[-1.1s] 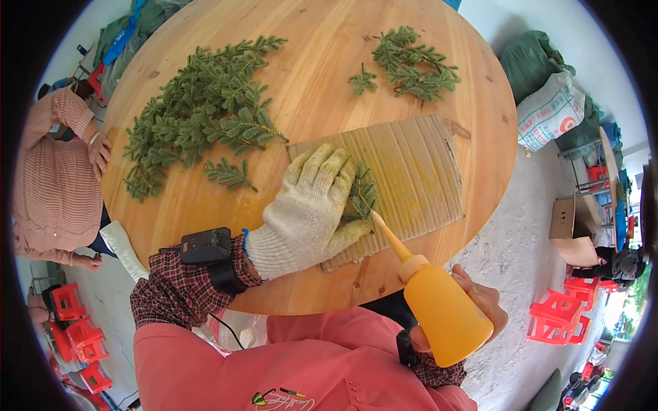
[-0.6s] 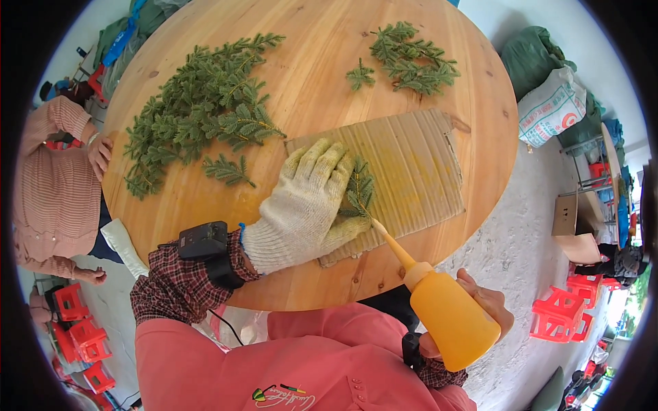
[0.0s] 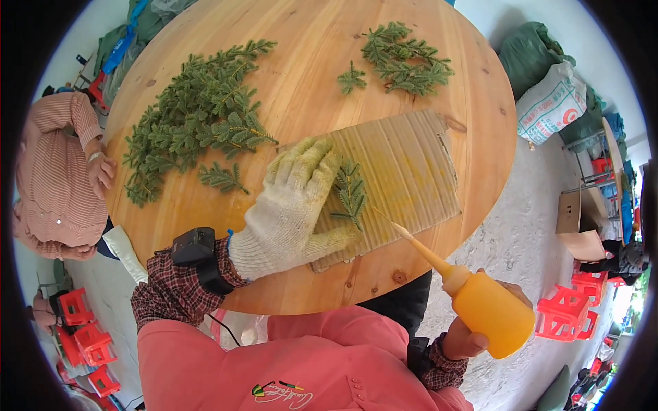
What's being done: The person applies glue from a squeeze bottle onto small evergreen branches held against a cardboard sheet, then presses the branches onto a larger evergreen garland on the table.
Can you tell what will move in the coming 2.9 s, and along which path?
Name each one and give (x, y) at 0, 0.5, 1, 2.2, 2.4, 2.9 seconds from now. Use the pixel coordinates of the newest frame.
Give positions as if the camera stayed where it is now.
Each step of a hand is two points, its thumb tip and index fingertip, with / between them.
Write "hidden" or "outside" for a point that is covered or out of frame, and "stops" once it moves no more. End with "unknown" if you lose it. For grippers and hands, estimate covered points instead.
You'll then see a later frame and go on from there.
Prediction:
yellow glue squeeze bottle: (487, 309) (463, 310) (454, 312) (498, 193) (495, 186) (480, 190)
small evergreen sprig: (350, 192) (353, 195) hidden (360, 196) (330, 164) hidden
left hand: (344, 228)/(337, 156) (338, 226)/(347, 167) unknown
right hand: (476, 304)/(500, 282) (445, 327)/(484, 280) (410, 337)/(484, 287) (520, 208)/(494, 178) (520, 200)/(498, 174) (509, 208)/(491, 178)

